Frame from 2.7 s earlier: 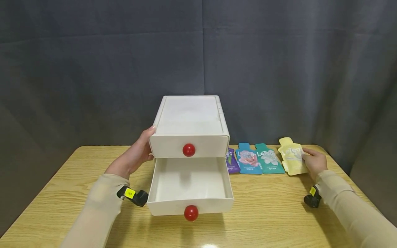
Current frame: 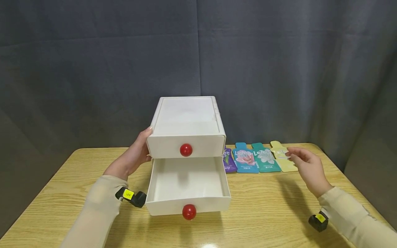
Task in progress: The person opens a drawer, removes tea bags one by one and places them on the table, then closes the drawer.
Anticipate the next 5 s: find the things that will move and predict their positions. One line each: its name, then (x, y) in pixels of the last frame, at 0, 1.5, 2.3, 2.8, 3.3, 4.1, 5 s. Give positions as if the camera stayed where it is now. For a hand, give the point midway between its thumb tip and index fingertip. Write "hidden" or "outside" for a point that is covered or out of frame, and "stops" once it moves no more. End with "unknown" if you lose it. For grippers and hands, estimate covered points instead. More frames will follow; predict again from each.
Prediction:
right hand: (285, 150) (271, 160) (259, 170) (253, 179) (240, 192) (217, 204) (182, 216)

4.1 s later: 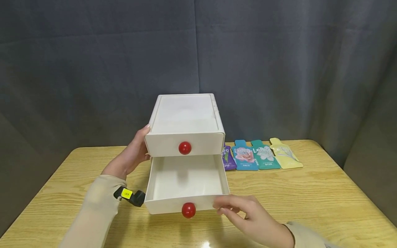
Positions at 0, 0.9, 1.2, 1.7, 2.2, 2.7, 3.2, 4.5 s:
white drawer with red knob: (188, 186) (188, 186) (186, 185) (187, 178) (186, 169) (186, 165) stops
right hand: (216, 202) (181, 214) (186, 201) (188, 188) (185, 171) (186, 166) (185, 166) (189, 181)

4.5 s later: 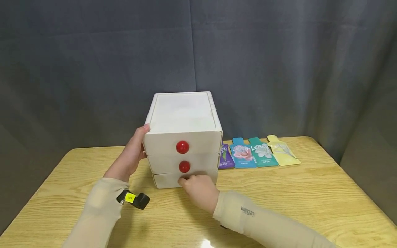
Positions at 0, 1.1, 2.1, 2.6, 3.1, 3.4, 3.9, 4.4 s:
white drawer with red knob: (185, 180) (185, 180) (185, 180) (185, 180) (185, 184) (186, 188) (187, 192) (187, 195)
right hand: (188, 181) (188, 182) (187, 182) (188, 182) (189, 191) (189, 196) (188, 204) (188, 208)

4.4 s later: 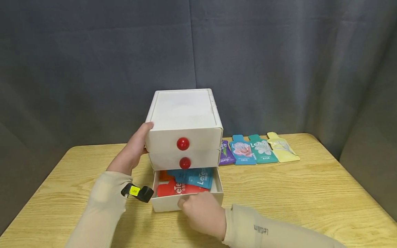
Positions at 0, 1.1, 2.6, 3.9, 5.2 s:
blue tea pouch with pink rose: (196, 177) (196, 177) (186, 189) (187, 189) (200, 182)
right hand: (189, 204) (187, 190) (188, 188) (184, 186) (204, 167)

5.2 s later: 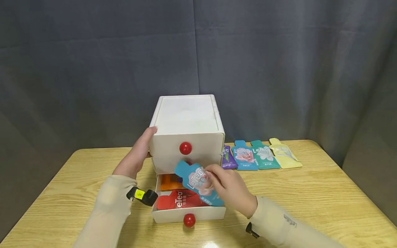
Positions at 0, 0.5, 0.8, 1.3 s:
blue tea pouch with pink rose: (202, 184) (213, 178) (222, 174) (236, 172)
right hand: (205, 171) (222, 166) (230, 163) (244, 162)

